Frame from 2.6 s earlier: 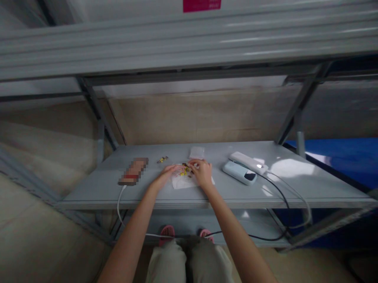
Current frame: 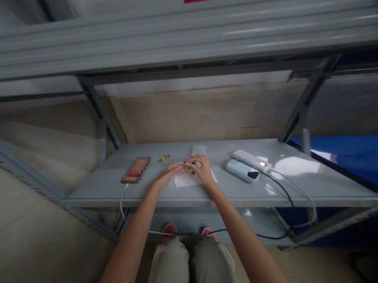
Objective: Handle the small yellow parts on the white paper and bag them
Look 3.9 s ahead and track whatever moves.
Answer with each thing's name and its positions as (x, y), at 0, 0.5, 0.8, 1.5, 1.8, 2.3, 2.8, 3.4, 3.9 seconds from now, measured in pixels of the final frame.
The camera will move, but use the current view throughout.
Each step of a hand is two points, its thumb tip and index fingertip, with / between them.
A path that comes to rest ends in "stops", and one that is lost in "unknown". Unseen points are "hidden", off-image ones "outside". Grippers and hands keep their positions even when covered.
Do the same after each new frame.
small clear zip bag: (178, 172) (172, 168) (174, 170) (176, 171) (177, 172) (177, 173) (179, 175) (183, 176) (184, 180)
small yellow part: hidden hidden hidden (188, 168) (188, 164) (180, 169) hidden hidden hidden
left hand: (181, 167)/(185, 166) (172, 158)/(180, 161) (177, 162)/(183, 164) (180, 165)/(185, 165) (183, 167)/(186, 167) (184, 168)/(187, 165) (178, 164)/(178, 160) (179, 166)/(178, 166) (184, 170)/(183, 171)
right hand: (186, 163)/(186, 163) (191, 172)/(194, 172) (191, 173)/(191, 169) (190, 171)/(189, 171) (191, 162)/(189, 163) (184, 168)/(183, 170) (187, 166)/(186, 170) (191, 167)/(189, 165) (187, 169)/(185, 167)

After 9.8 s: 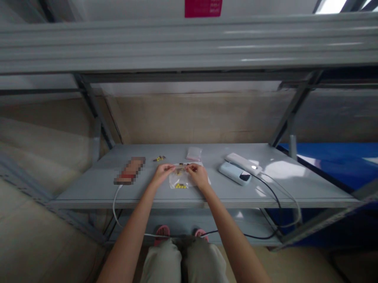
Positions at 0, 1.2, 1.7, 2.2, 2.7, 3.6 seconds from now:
left hand: (176, 168)/(175, 168) (178, 173)/(178, 175) stops

